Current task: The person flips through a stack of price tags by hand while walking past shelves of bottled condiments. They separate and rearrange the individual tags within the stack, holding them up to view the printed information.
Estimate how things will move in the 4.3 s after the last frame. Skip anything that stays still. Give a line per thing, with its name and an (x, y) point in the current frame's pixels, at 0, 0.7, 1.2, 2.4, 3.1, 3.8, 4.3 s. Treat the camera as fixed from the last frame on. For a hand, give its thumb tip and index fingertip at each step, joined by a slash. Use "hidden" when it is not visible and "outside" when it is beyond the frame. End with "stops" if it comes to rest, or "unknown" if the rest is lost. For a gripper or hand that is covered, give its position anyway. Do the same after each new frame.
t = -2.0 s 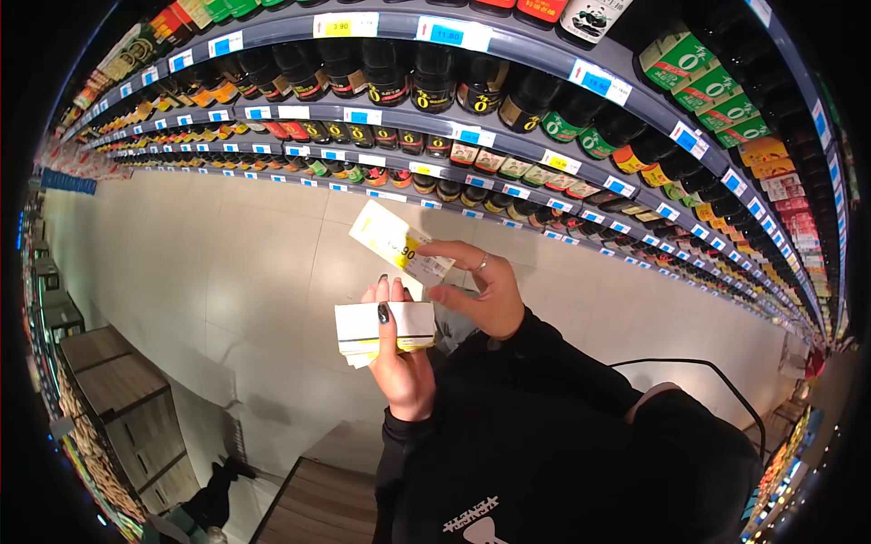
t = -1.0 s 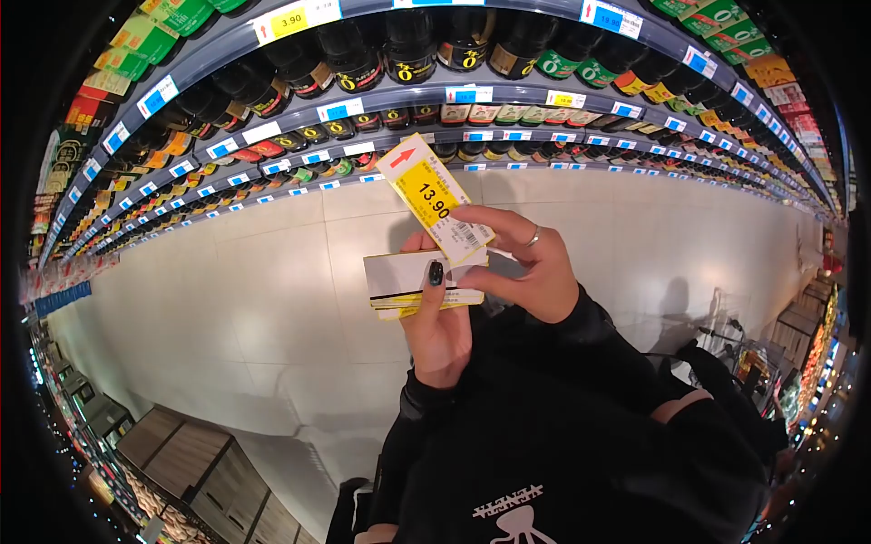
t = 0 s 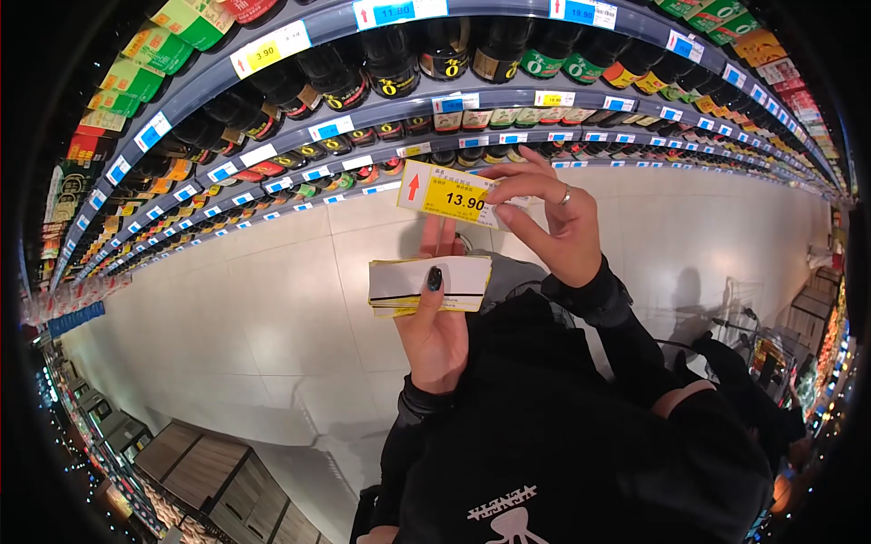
stack of yellow price tags: (429, 291) (433, 287) (427, 284) (432, 294) (446, 293) (457, 302) (460, 299)
double 6.90 price tag: (430, 280) (433, 266) (470, 196) (462, 260) (477, 247) (490, 238) (493, 236)
folded 4.90 and 7.90 price tag strip: hidden hidden (430, 277) (435, 289) (447, 289) (459, 298) (463, 295)
left hand: (439, 275)/(413, 234) (448, 274)/(419, 234) (440, 275)/(412, 234) (453, 284)/(407, 231) (467, 285)/(419, 248) (475, 292)/(439, 254) (477, 290)/(438, 252)
right hand: (502, 214)/(492, 202) (471, 257)/(469, 244) (519, 210)/(513, 200) (492, 276)/(499, 266) (517, 228)/(503, 214) (522, 235)/(520, 169) (525, 234)/(523, 169)

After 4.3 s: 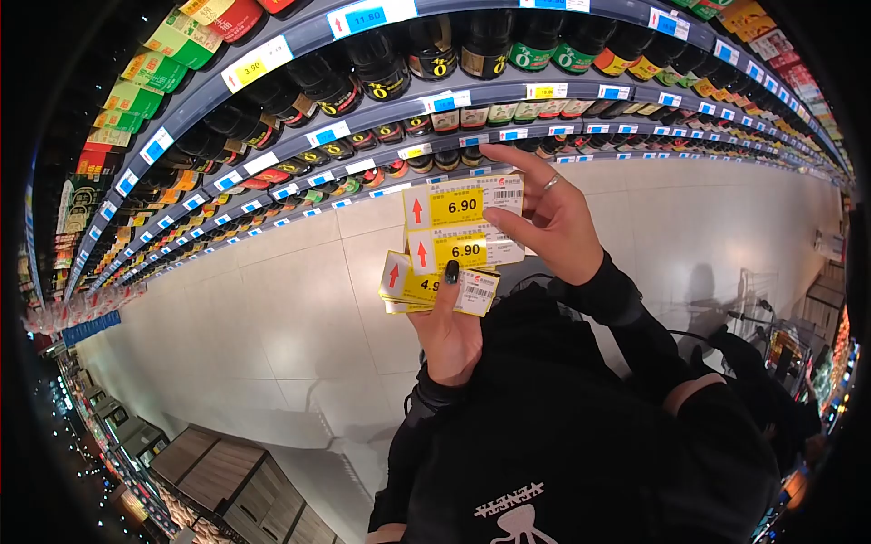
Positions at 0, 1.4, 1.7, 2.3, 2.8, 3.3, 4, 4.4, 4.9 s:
stack of yellow price tags: (437, 290) (437, 287) (437, 286) (435, 285) (431, 287) (434, 291) (441, 291) (454, 294) (451, 288)
double 6.90 price tag: (464, 224) (466, 227) (466, 225) (464, 224) (471, 218) (479, 228) (494, 229) (503, 227) (517, 224)
folded 4.90 and 7.90 price tag strip: (440, 286) (439, 285) (438, 282) (437, 281) (430, 284) (432, 291) (441, 291) (454, 295) (449, 289)
left hand: (452, 280)/(415, 244) (451, 279)/(411, 242) (452, 277)/(412, 239) (448, 276)/(412, 241) (417, 278)/(423, 243) (413, 285)/(430, 250) (426, 279)/(431, 246) (458, 278)/(449, 245) (448, 280)/(444, 247)
right hand: (493, 220)/(488, 155) (496, 217)/(491, 167) (498, 218)/(489, 171) (498, 220)/(487, 175) (504, 216)/(497, 165) (519, 225)/(512, 172) (540, 219)/(530, 178) unknown

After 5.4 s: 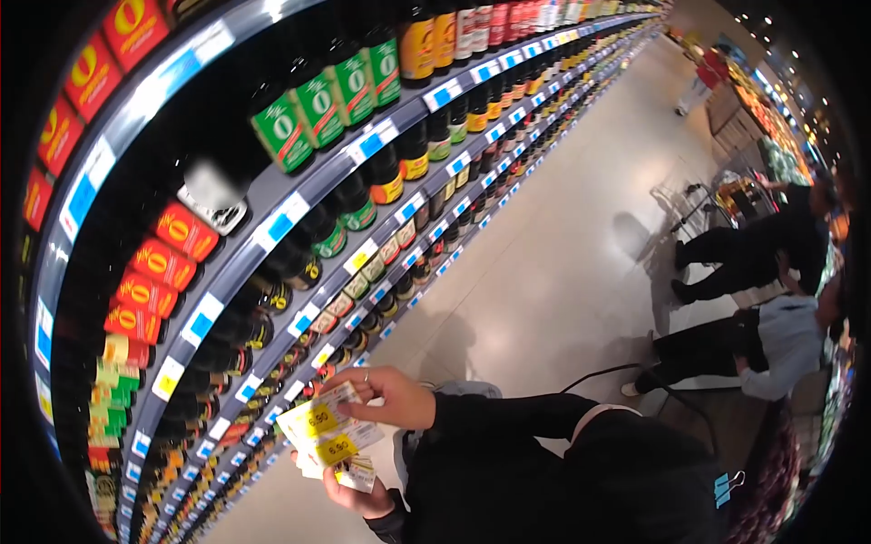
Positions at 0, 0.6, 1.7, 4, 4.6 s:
double 6.90 price tag: (329, 430) (301, 498) (477, 503) hidden hidden
left hand: (327, 465)/(324, 447) (326, 446)/(322, 436) (450, 482)/(437, 470) unknown
right hand: (342, 411)/(325, 391) (337, 488)/(324, 478) (505, 495)/(488, 472) unknown

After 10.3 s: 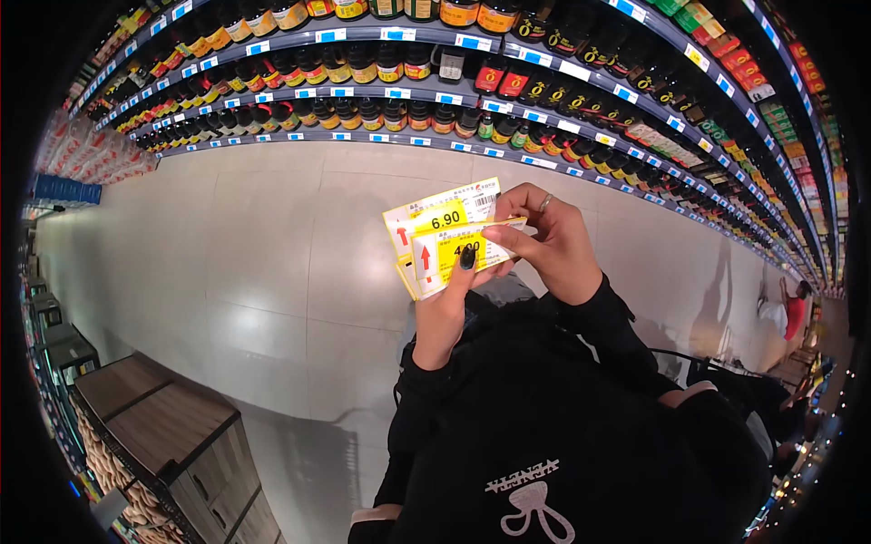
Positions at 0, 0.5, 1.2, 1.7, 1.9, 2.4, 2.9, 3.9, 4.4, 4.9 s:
stack of yellow price tags: (438, 268) (425, 270) (423, 262) (409, 257) (400, 256) (395, 260) (384, 258) (359, 275) (367, 275) (370, 267)
double 6.90 price tag: (444, 218) (426, 214) (417, 209) (408, 205) (401, 205) (373, 208) (376, 201) (377, 206) (382, 207) (371, 210)
folded 4.90 and 7.90 price tag strip: (465, 253) (453, 254) (457, 239) (441, 240) (431, 233) (422, 215) (404, 228) (419, 255) (423, 257) (425, 249)
left hand: (463, 255)/(469, 229) (455, 260)/(448, 225) (470, 260)/(455, 224) (455, 256)/(424, 208) (446, 253)/(423, 207) (432, 248)/(415, 207) (423, 247)/(405, 205) (426, 268)/(406, 233) (431, 262)/(414, 229) (430, 263)/(415, 233)
right hand: (489, 234)/(495, 218) (493, 268)/(482, 223) (503, 258)/(477, 212) (483, 249)/(457, 202) (478, 245)/(448, 201) (475, 187)/(451, 177) (476, 247)/(448, 223) (487, 294)/(452, 297) (484, 298)/(463, 284) (488, 286)/(472, 259)

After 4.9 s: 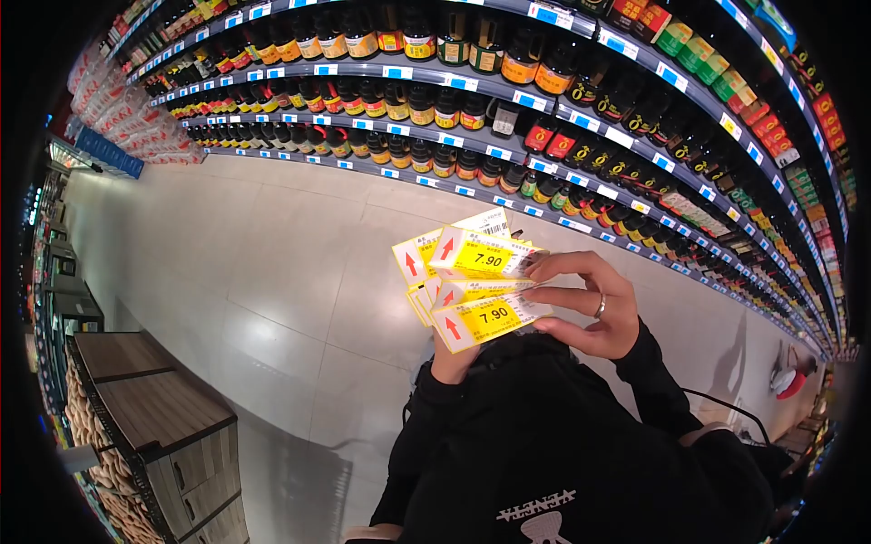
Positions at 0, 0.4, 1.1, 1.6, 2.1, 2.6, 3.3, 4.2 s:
stack of yellow price tags: (426, 299) (426, 298) (429, 296) (424, 295) (421, 295) (417, 292) (406, 284) (441, 288)
double 6.90 price tag: (435, 246) (431, 245) (449, 238) (446, 238) (448, 239) (442, 239) (433, 228) (449, 227)
folded 4.90 and 7.90 price tag strip: (486, 288) (488, 282) (494, 279) (487, 277) (486, 281) (480, 278) (469, 267) (488, 256)
left hand: (483, 303)/(473, 274) (478, 305)/(468, 283) (473, 302)/(466, 266) (465, 298)/(463, 267) (468, 297)/(464, 265) (455, 292)/(455, 263) (442, 284)/(444, 255) (477, 274)/(475, 243)
right hand: (543, 327)/(536, 299) (538, 323)/(524, 282) (545, 305)/(533, 289) (532, 307)/(521, 293) (531, 307)/(522, 300) (527, 306)/(512, 296) (519, 288)/(491, 281) (531, 248)/(530, 231)

